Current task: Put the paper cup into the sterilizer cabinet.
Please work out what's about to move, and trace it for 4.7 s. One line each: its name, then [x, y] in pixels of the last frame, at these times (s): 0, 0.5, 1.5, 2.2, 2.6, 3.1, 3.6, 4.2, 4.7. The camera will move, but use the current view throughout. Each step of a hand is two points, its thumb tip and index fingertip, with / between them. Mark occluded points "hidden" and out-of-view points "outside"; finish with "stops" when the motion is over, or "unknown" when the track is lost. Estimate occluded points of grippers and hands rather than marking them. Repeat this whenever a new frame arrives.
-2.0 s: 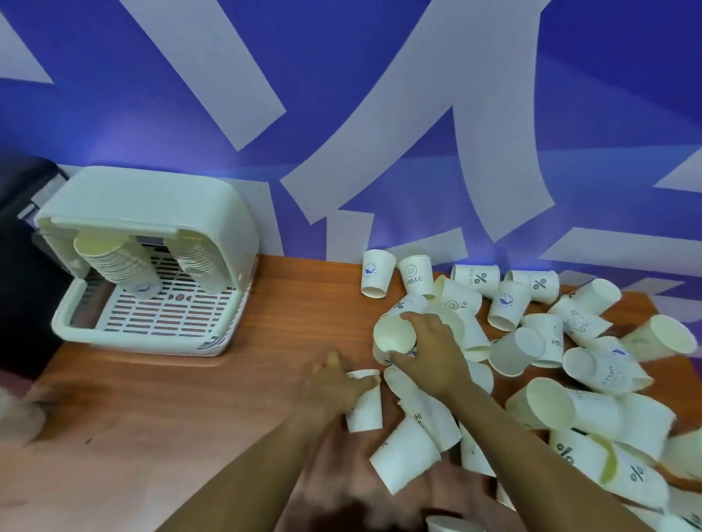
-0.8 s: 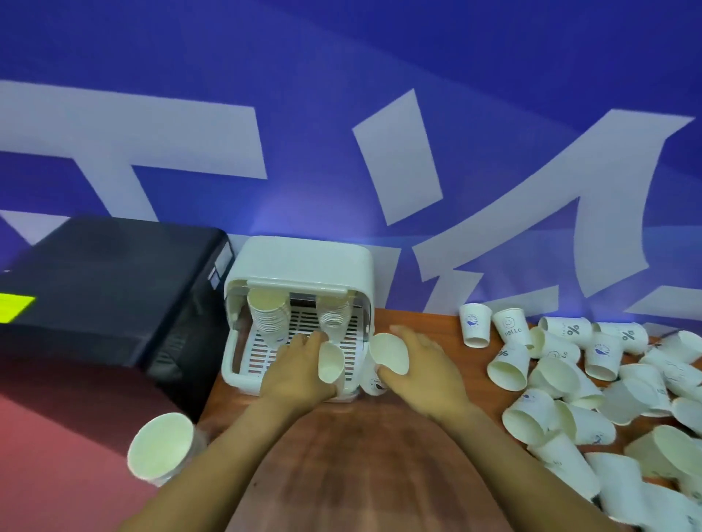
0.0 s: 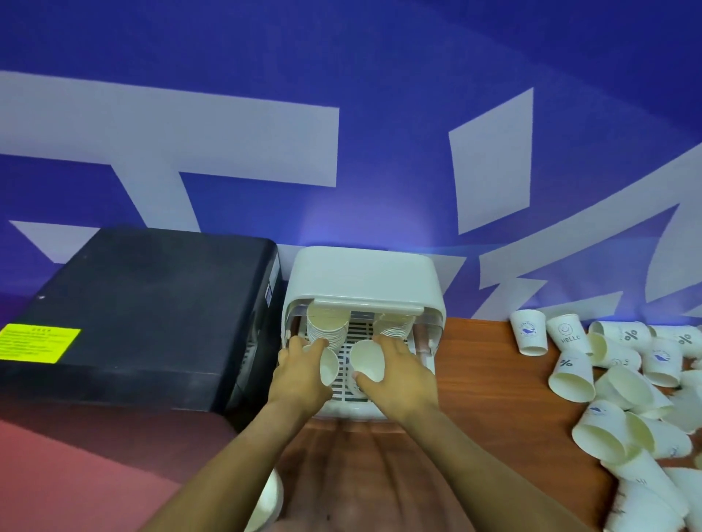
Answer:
white paper cup: [327, 366] [325, 374] [309, 373] [309, 373] [309, 373] [309, 373] [309, 373] [309, 373] hidden
white paper cup: [365, 364] [356, 374] hidden [356, 383] stops
white paper cup with HELLO print: outside outside outside outside outside outside [629, 527] [398, 440] [341, 378]
white paper cup: outside outside outside outside outside outside [685, 517] [475, 436] [425, 379]
left hand: [329, 384]/[325, 340] [329, 388]/[323, 347] [411, 421]/[402, 368] outside outside outside outside/[693, 519] [438, 490]/[400, 406] [368, 406]/[331, 350]
right hand: [355, 367]/[372, 332] [346, 378]/[365, 343] [417, 416]/[429, 368] outside outside outside outside [491, 497]/[503, 415] [432, 415]/[439, 352]

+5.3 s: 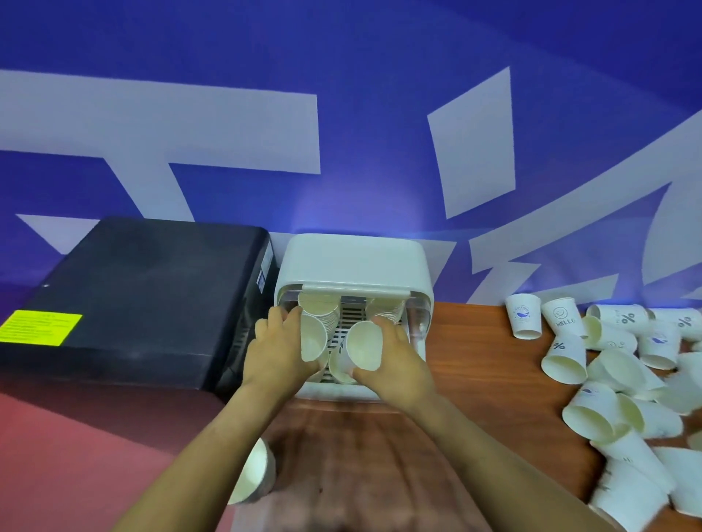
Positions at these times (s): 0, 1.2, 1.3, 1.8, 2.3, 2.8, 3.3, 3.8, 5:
white paper cup with HELLO print: [313, 340] hidden hidden [308, 360] [308, 360] [308, 360] [308, 360] [308, 360] hidden
white paper cup: [361, 349] [347, 362] stops
white paper cup: [627, 497] [627, 497] [627, 497] [627, 497] [634, 501] [609, 476] [569, 449] [527, 421] [306, 341]
white paper cup with Hi print: [634, 454] [634, 454] [634, 454] [634, 454] [627, 448] [610, 438] [636, 444] [591, 406] [354, 347]
left hand: [326, 358]/[301, 306] [340, 344]/[321, 336] [363, 351]/[350, 338] [548, 434]/[519, 398] [669, 502]/[624, 465] [662, 511]/[602, 447] [618, 480]/[566, 427] [572, 458]/[531, 402] [315, 362]/[294, 321]
right hand: [350, 368]/[373, 314] [370, 366]/[385, 330] [386, 370]/[398, 334] [570, 432]/[568, 397] [657, 464]/[651, 429] [632, 453]/[630, 420] [658, 454]/[654, 405] [603, 432]/[610, 369] [344, 373]/[358, 320]

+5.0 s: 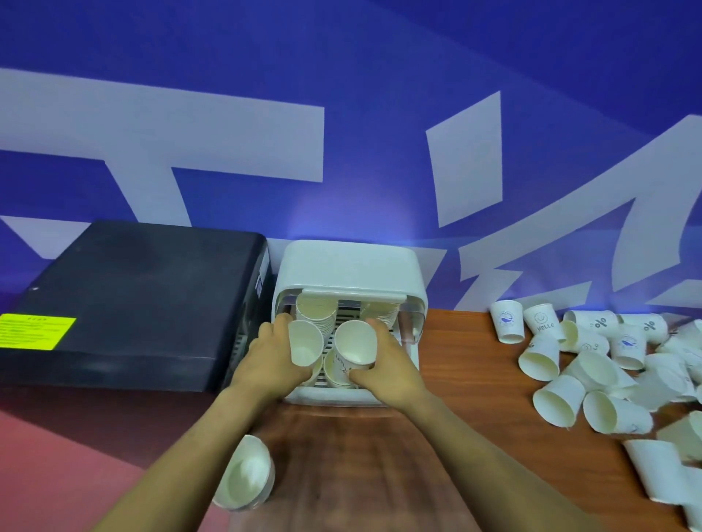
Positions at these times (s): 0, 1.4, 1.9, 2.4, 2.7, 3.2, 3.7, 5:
white paper cup: [305, 346] [308, 354] [298, 360] stops
white paper cup with Hi print: [353, 350] [337, 366] stops
white paper cup with blue logo: [559, 400] [559, 400] [559, 400] [559, 400] [559, 400] [564, 398] [553, 396] [427, 371]
white paper cup with print: [592, 371] [592, 371] [592, 371] [592, 371] [583, 369] [580, 367] [570, 373] [478, 371]
left hand: [317, 365]/[295, 325] [318, 369]/[300, 315] [395, 367]/[388, 337] [530, 394]/[504, 365] [578, 416]/[545, 383] [592, 417]/[541, 376] [579, 415]/[540, 391] [452, 394]/[422, 331]
right hand: [346, 375]/[357, 324] [347, 378]/[366, 333] [428, 382]/[438, 345] [553, 384]/[547, 353] [607, 386]/[596, 355] [609, 378]/[600, 338] [597, 379]/[587, 338] [499, 378]/[498, 328]

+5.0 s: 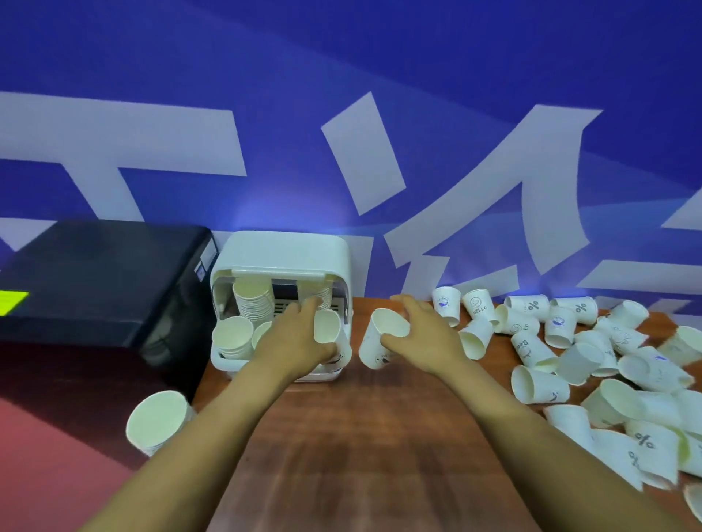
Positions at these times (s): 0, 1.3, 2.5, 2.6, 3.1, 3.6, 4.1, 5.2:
white paper cup with blue logo: [330, 335] [235, 309] [239, 331] [237, 331] [229, 334] stops
white paper cup with print: [383, 337] [269, 318] [267, 340] stops
white paper cup with blue logo: [446, 305] [446, 305] [446, 305] [446, 305] [446, 305] [446, 305] [446, 306] [428, 298]
white paper cup with print: [475, 338] [475, 338] [475, 338] [475, 338] [475, 338] [475, 338] [473, 339] [472, 320]
left hand: [339, 348]/[321, 297] [234, 317]/[222, 290] [237, 328]/[234, 303] [243, 320]/[242, 305] [328, 332]/[327, 318] [434, 337]/[419, 321] [461, 305]/[439, 290] [454, 305]/[428, 277]
right hand: [385, 335]/[391, 294] [254, 314]/[269, 289] [268, 330]/[281, 303] [281, 328]/[291, 305] [366, 334]/[369, 323] [495, 334]/[489, 318] [494, 338]/[479, 318] [478, 329]/[472, 289]

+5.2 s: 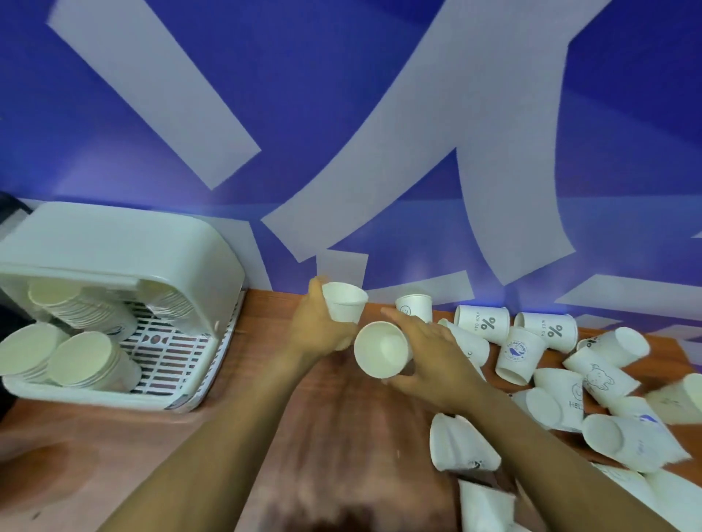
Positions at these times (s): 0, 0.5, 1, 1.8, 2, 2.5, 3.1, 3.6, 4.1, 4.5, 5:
white paper cup with blue logo: [343, 304] [227, 360] [51, 362] outside [2, 326] [35, 343] [26, 348] stops
white paper cup with print: [383, 350] [316, 368] [146, 375] [45, 346] [52, 345] [76, 357] [84, 360] stops
left hand: [357, 328]/[331, 283] [216, 401]/[206, 335] outside outside outside [9, 372]/[8, 319] outside/[2, 325] [57, 494]/[84, 440] outside outside/[434, 531] outside/[481, 474]
right hand: [376, 374]/[381, 310] [284, 404]/[317, 331] [77, 421]/[141, 325] outside/[41, 299] outside/[55, 303] [16, 388]/[89, 319] [44, 396]/[92, 347] [129, 490]/[156, 455] outside outside outside/[558, 517]

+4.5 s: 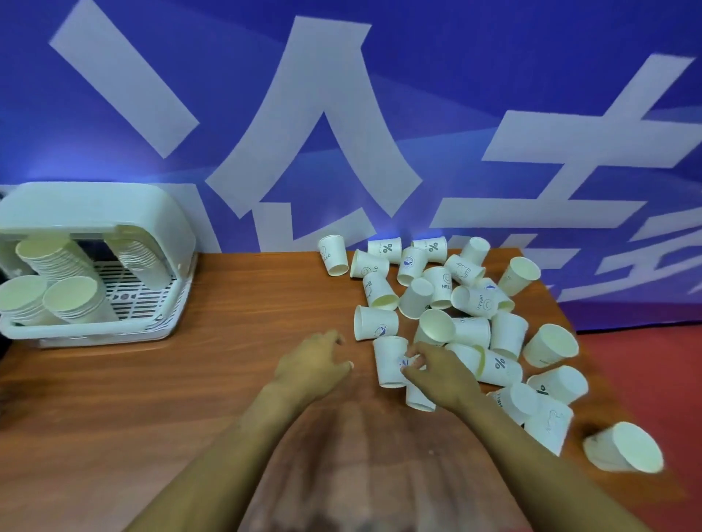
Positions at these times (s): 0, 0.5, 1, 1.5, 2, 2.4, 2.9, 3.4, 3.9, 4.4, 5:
white paper cup with blue logo: [391, 361] [397, 360] [393, 371] [333, 346] [208, 329] [132, 322] [36, 288] outside [8, 284] [44, 302] hidden
white paper cup with percent sign: [420, 393] [427, 379] [423, 369] [400, 356] [278, 330] [209, 314] [103, 290] [17, 268] [20, 274] [35, 290] [16, 289]
left hand: [352, 358]/[345, 336] [408, 349]/[383, 327] [405, 362]/[383, 343] [350, 356]/[321, 321] [213, 346]/[194, 300] [140, 329]/[112, 297] [10, 294]/[13, 247] outside outside [25, 316]/[26, 273] [9, 287]/[21, 261]
right hand: [403, 365]/[404, 353] [432, 369]/[431, 339] [437, 369]/[436, 358] [403, 359]/[417, 346] [274, 339]/[279, 291] [210, 322]/[212, 275] [107, 309]/[122, 262] [31, 298]/[63, 243] [35, 296]/[67, 250] [34, 319]/[82, 279] [76, 310]/[101, 287]

